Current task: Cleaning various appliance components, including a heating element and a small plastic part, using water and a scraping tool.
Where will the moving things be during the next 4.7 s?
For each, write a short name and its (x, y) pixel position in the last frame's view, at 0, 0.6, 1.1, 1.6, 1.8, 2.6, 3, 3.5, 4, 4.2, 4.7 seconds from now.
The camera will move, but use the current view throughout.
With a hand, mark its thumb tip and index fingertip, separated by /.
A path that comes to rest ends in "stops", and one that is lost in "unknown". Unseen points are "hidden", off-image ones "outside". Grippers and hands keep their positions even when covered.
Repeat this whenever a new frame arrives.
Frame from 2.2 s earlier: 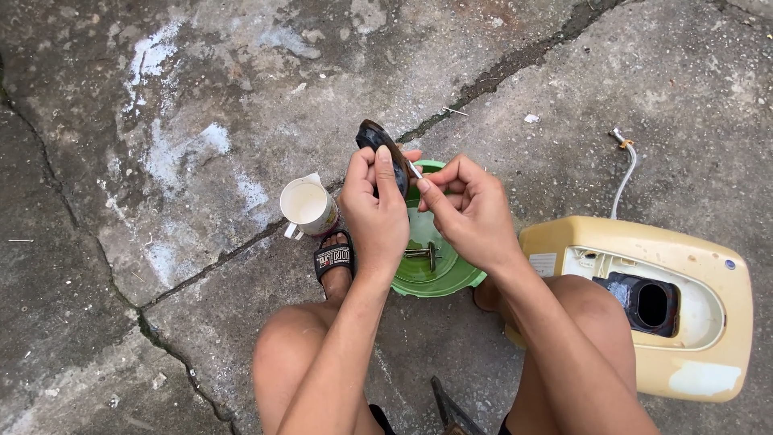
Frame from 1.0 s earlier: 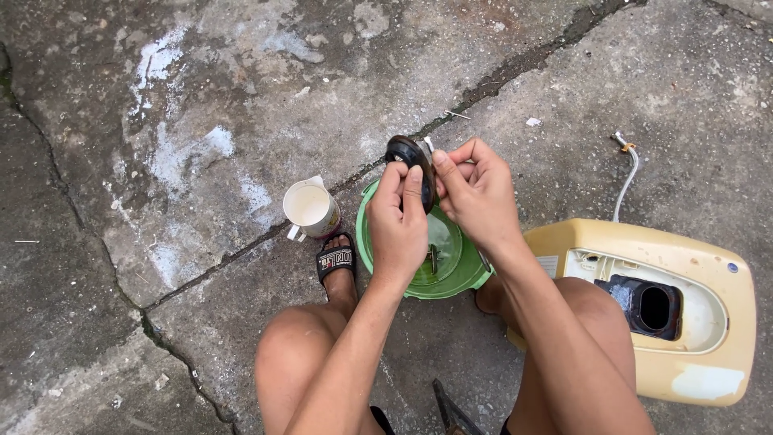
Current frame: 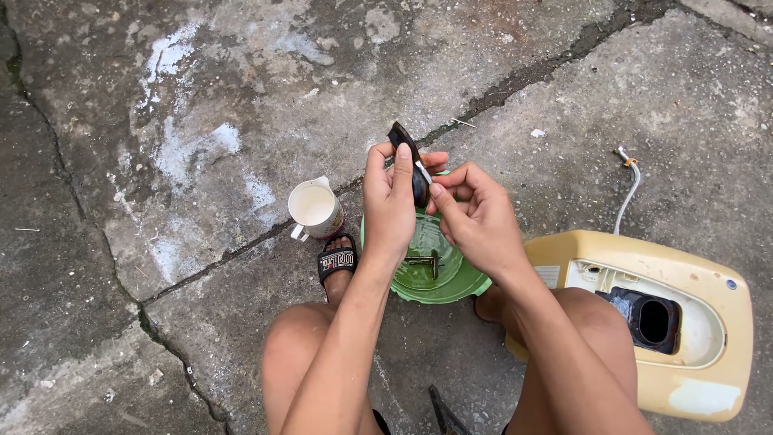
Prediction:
black oval rubber gasket: (409, 163) (406, 163) (402, 165) (388, 154) (399, 157) (405, 161) (406, 162) (409, 154) (405, 154) (404, 152) (407, 158)
left hand: (402, 151)/(410, 151) (398, 159)/(419, 149) (395, 165)/(417, 156) (379, 153)/(401, 141) (392, 154)/(414, 144) (399, 162)/(421, 153) (400, 160)/(422, 148) (404, 155)/(425, 144) (404, 162)/(426, 150) (402, 161)/(421, 150) (406, 167)/(424, 154)
right hand: (434, 189)/(431, 184) (427, 188)/(422, 183) (423, 182)/(420, 179) (434, 191)/(431, 186) (430, 191)/(425, 188) (427, 182)/(422, 181) (431, 179)/(435, 184) (431, 183)/(433, 187) (426, 178)/(428, 183) (423, 176)/(426, 180) (428, 189)/(430, 192)

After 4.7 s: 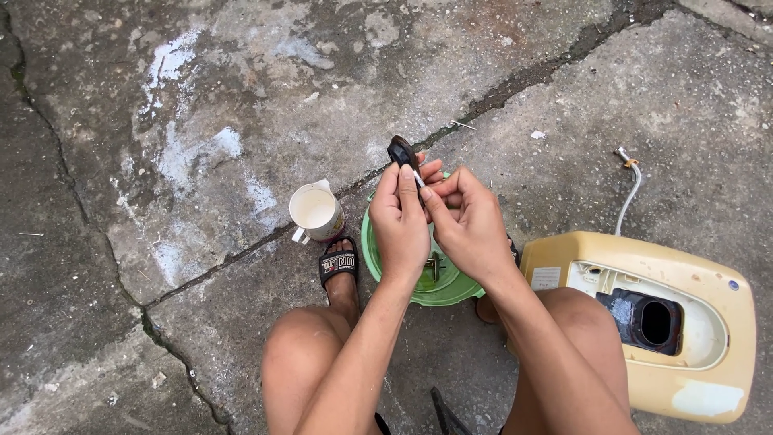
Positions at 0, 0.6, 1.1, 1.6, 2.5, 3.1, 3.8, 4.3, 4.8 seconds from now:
black oval rubber gasket: (406, 160) (404, 161) (406, 158) (405, 166) (400, 164) (393, 169) stops
thin white scraping tool: (419, 180) (417, 182) (418, 170) (413, 173) (414, 171) (407, 182) (405, 180) (402, 180) (407, 184)
left hand: (405, 169)/(423, 155) (401, 170)/(420, 154) (409, 168)/(429, 162) (401, 173)/(415, 151) (400, 164)/(412, 148) (392, 165)/(411, 161) (395, 176)/(411, 169) (386, 169)/(405, 163) (382, 165)/(398, 156)
right hand: (428, 190)/(430, 193) (424, 190)/(426, 193) (425, 176)/(427, 183) (421, 179)/(423, 187) (423, 184)/(426, 179) (415, 194)/(415, 188) (412, 190)/(414, 188) (411, 192)/(411, 192) (415, 196)/(416, 194)

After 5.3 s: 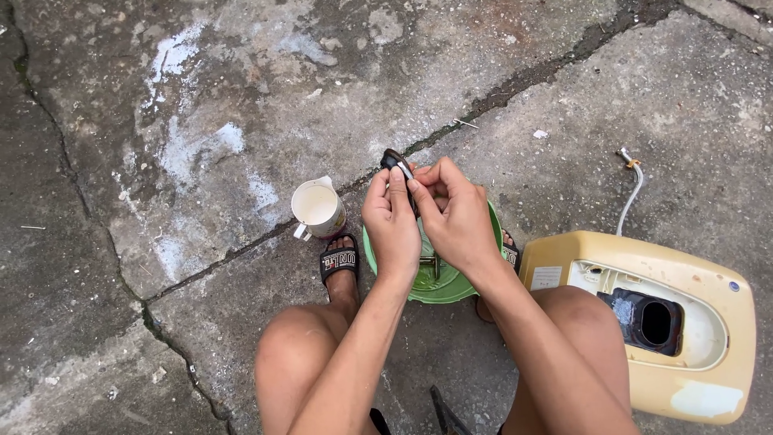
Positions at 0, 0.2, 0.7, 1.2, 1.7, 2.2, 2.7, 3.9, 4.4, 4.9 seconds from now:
black oval rubber gasket: (399, 172) (399, 171) (405, 195) (421, 245) (429, 235) (425, 211) (431, 165) (435, 155) (433, 157) (432, 164)
thin white scraping tool: (407, 173) (410, 177) (437, 170) (438, 248) (443, 272) (453, 221) (455, 165) (450, 158) (447, 163) (446, 165)
left hand: (393, 172)/(407, 165) (394, 171)/(410, 163) (404, 184)/(418, 192) (432, 252)/(427, 253) (432, 246)/(438, 243) (424, 208)/(425, 216) (436, 174)/(443, 173) (437, 138)/(450, 129) (437, 141)/(451, 138) (427, 146)/(446, 146)
right hand: (413, 184)/(416, 184) (418, 189)/(417, 190) (443, 177)/(444, 177) (440, 250)/(438, 246) (449, 258)/(445, 264) (452, 213)/(444, 213) (466, 175)/(449, 154) (459, 169)/(454, 154) (457, 176)/(452, 165) (455, 176)/(449, 163)

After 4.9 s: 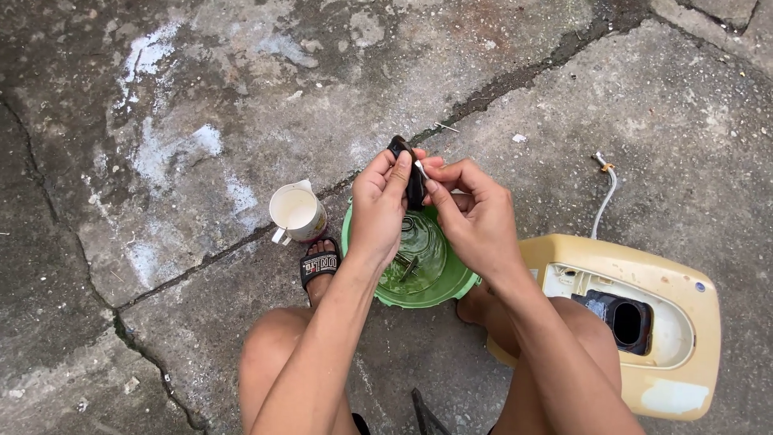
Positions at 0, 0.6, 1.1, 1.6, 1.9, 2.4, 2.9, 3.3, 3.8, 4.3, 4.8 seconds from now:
black oval rubber gasket: (409, 170) (414, 172) (415, 174) (413, 173) (408, 178) (397, 172) (402, 182) (392, 176) (400, 180) stops
thin white scraping tool: (423, 172) (427, 172) (428, 173) (426, 173) (420, 177) (407, 179) stops
left hand: (404, 153)/(423, 153) (412, 157)/(430, 157) (414, 158)/(431, 159) (414, 165)/(429, 173) (406, 162)/(425, 164) (391, 155)/(413, 154) (390, 166)/(407, 163) (384, 160)/(406, 158) (389, 167)/(409, 164) (388, 165)/(409, 163) (385, 175)/(402, 175)
right hand: (432, 182)/(426, 170) (432, 181)/(427, 172) (434, 184)/(429, 173) (433, 182)/(428, 173) (426, 187)/(422, 178) (415, 189)/(410, 184) stops

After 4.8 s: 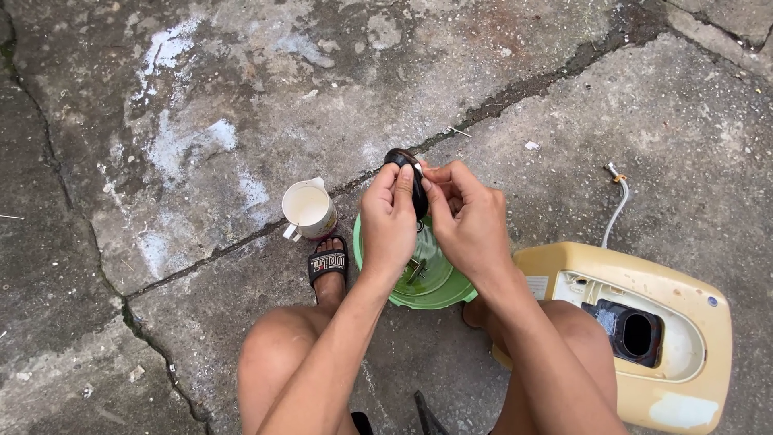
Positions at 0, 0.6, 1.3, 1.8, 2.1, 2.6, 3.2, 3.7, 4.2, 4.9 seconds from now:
black oval rubber gasket: (412, 180) (409, 174) (405, 172) (392, 165) (390, 167) (389, 163) (393, 167) (390, 167) (399, 174) (392, 168)
thin white scraping tool: (420, 172) (418, 177) (415, 175) (409, 184) (407, 186) (411, 191) (407, 186) (408, 197) (411, 185) (411, 191)
left hand: (398, 173)/(415, 173) (402, 163)/(422, 160) (397, 159)/(419, 156) (383, 149)/(406, 145) (380, 153)/(403, 147) (372, 146)/(398, 143) (378, 150)/(403, 153) (373, 149)/(399, 150) (384, 158)/(408, 159) (377, 149)/(401, 152)
right hand: (426, 183)/(419, 180) (424, 186)/(416, 184) (422, 187)/(416, 186) (419, 197)/(413, 197) (417, 201)/(412, 200) (421, 206)/(413, 203) (416, 199)/(408, 196) (418, 210)/(410, 206) (421, 197)/(414, 196) (420, 204)/(414, 201)

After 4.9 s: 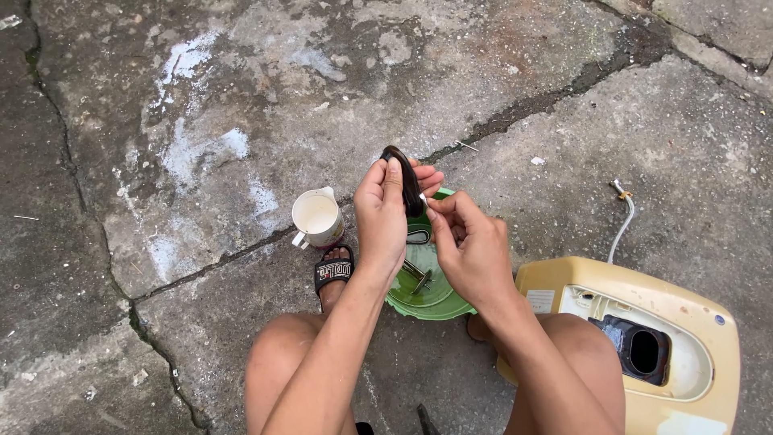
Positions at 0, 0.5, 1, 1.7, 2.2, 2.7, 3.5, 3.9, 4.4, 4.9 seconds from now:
black oval rubber gasket: (406, 179) (412, 184) (421, 189) (407, 180) (415, 182) (423, 194) (429, 262) (430, 240) (453, 180) (450, 174)
thin white scraping tool: (424, 201) (427, 193) (431, 187) (423, 203) (426, 193) (439, 185) (524, 204) (516, 188) (495, 175) (484, 190)
left hand: (392, 160)/(415, 163) (401, 165)/(422, 167) (409, 170)/(429, 173) (394, 161)/(419, 164) (408, 167)/(428, 167) (406, 184)/(422, 185) (431, 278)/(436, 266) (434, 254)/(438, 253) (464, 194)/(475, 168) (481, 194)/(474, 171)
right hand: (432, 214)/(426, 211) (435, 207)/(428, 205) (441, 200)/(433, 200) (431, 216)/(426, 214) (434, 205)/(429, 206) (446, 193)/(442, 193) (536, 220)/(538, 218) (525, 197)/(522, 195) (506, 186)/(491, 163) (494, 192)/(485, 184)

